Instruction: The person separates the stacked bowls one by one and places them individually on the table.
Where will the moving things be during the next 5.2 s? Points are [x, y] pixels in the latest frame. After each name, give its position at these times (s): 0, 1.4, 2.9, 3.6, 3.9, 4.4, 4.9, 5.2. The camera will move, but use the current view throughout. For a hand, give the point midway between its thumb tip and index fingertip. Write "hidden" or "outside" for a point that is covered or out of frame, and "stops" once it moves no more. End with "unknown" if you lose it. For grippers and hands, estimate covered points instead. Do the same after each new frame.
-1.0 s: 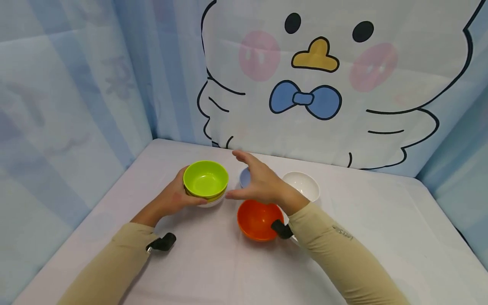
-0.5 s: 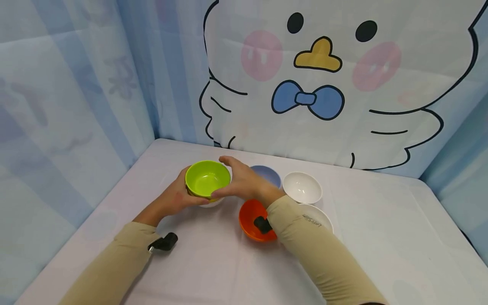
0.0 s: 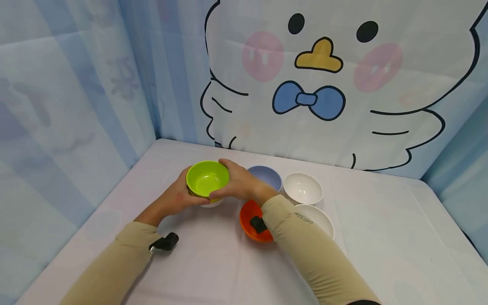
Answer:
green bowl: [208, 179] [211, 172] [266, 219] [265, 254] [264, 269] [262, 276] stops
right hand: [217, 176] [219, 169] [271, 218] [271, 253] [270, 265] [268, 273] stops

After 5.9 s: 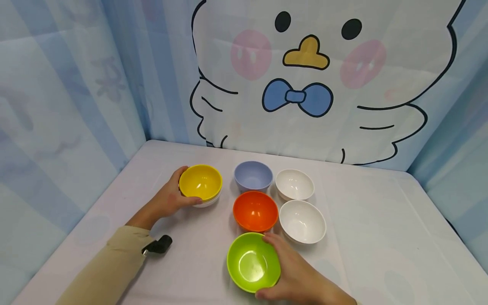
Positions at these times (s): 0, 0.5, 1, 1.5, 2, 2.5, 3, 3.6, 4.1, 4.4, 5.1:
right hand: [259, 261] [259, 257] [266, 227] [247, 185] [225, 174] [216, 179] [210, 182] [208, 184] [208, 184] [208, 182] [213, 174]

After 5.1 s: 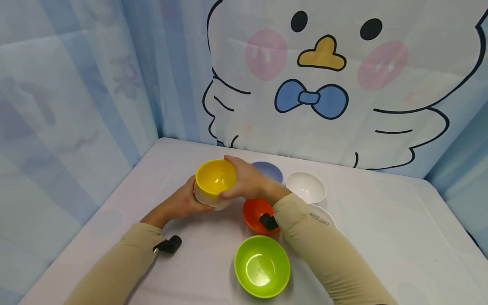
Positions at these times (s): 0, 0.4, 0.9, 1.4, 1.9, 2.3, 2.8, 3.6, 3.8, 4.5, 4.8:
yellow bowl: [216, 178] [232, 181] [267, 199] [298, 228] [315, 250] [324, 271] [329, 282] [328, 279] [326, 277] stops
right hand: [223, 174] [239, 177] [271, 196] [299, 224] [314, 247] [321, 262] [324, 278] [322, 270] [321, 270] [319, 268] [319, 266]

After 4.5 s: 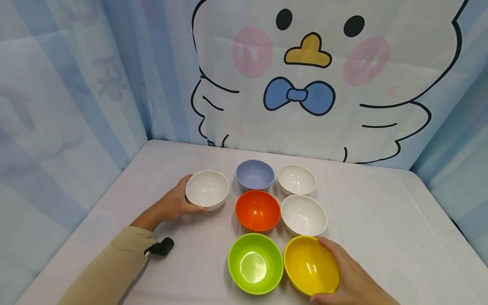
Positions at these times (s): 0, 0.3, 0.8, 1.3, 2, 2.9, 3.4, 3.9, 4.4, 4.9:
white bowl: [207, 190] [207, 190] [207, 190] [207, 190] [207, 190] [207, 190] [205, 189] [203, 189] [204, 188] [209, 180]
right hand: [311, 262] [311, 260] [317, 254] [317, 234] [267, 186] [218, 183] [213, 185] [211, 187] [211, 187] [216, 179]

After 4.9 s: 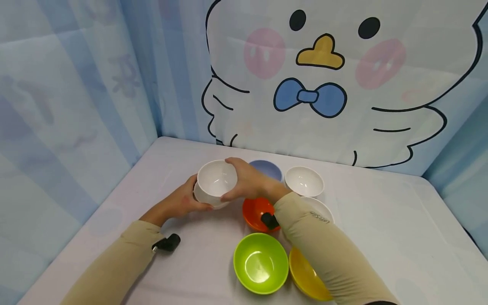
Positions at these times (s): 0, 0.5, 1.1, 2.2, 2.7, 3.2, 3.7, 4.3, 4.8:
white bowl: [217, 179] [238, 174] [256, 174] [272, 174] [293, 182] [306, 192] [323, 203] [341, 212] [367, 223]
white bowl: [210, 199] [210, 199] [210, 199] [210, 199] [210, 199] [210, 199] [210, 199] [221, 189] [220, 190]
right hand: [225, 178] [244, 173] [260, 171] [277, 171] [296, 179] [310, 189] [326, 199] [344, 209] [370, 220]

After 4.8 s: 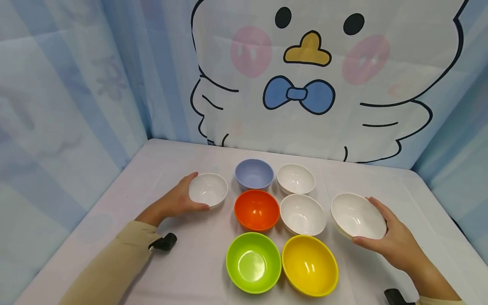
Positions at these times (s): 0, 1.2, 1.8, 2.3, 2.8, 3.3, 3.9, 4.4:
white bowl: [358, 218] [360, 238] [358, 241] [356, 244] [353, 246] stops
white bowl: [208, 191] [201, 197] [201, 200] [201, 209] [205, 215] [210, 220] [213, 224] [214, 228]
left hand: [206, 188] [199, 195] [199, 198] [200, 205] [203, 211] [208, 216] [211, 219] [213, 223]
right hand: [360, 215] [362, 233] [360, 237] [358, 240] [355, 242] stops

